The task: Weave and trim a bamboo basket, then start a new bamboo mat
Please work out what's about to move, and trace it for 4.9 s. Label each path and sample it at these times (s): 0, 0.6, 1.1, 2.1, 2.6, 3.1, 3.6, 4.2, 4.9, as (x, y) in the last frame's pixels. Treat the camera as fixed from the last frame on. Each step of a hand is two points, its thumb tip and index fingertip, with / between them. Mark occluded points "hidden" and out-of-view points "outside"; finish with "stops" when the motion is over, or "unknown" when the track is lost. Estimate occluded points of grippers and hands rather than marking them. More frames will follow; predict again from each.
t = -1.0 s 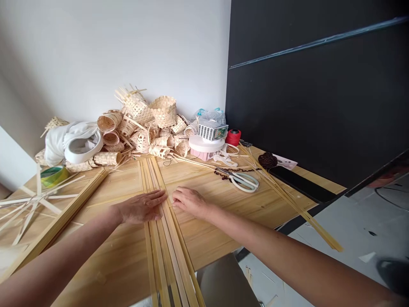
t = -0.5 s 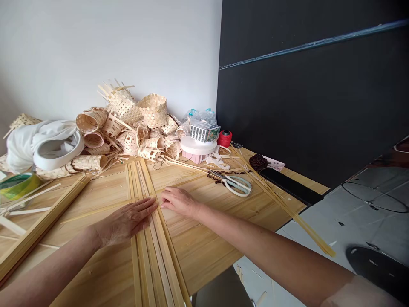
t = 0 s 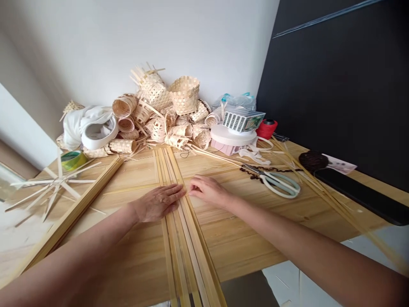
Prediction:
thin bamboo weaving strip: (185, 181) (184, 180) (170, 183) (170, 183) (170, 183) (170, 183) (170, 183) (161, 188) (157, 188)
left hand: (178, 206)/(187, 192) (179, 207)/(187, 192) (179, 207)/(187, 194) (150, 211)/(148, 206) (151, 205)/(149, 208) (156, 202)/(152, 204) (155, 201)/(152, 201) (150, 197)/(152, 197) (151, 196)/(151, 197)
right hand: (190, 192)/(192, 193) (190, 194)/(192, 194) (165, 178)/(154, 175) (160, 184)/(155, 179) (160, 188)/(154, 181) (160, 187)/(155, 181) (160, 186)/(155, 180) (160, 189)/(154, 181) (160, 190)/(154, 181)

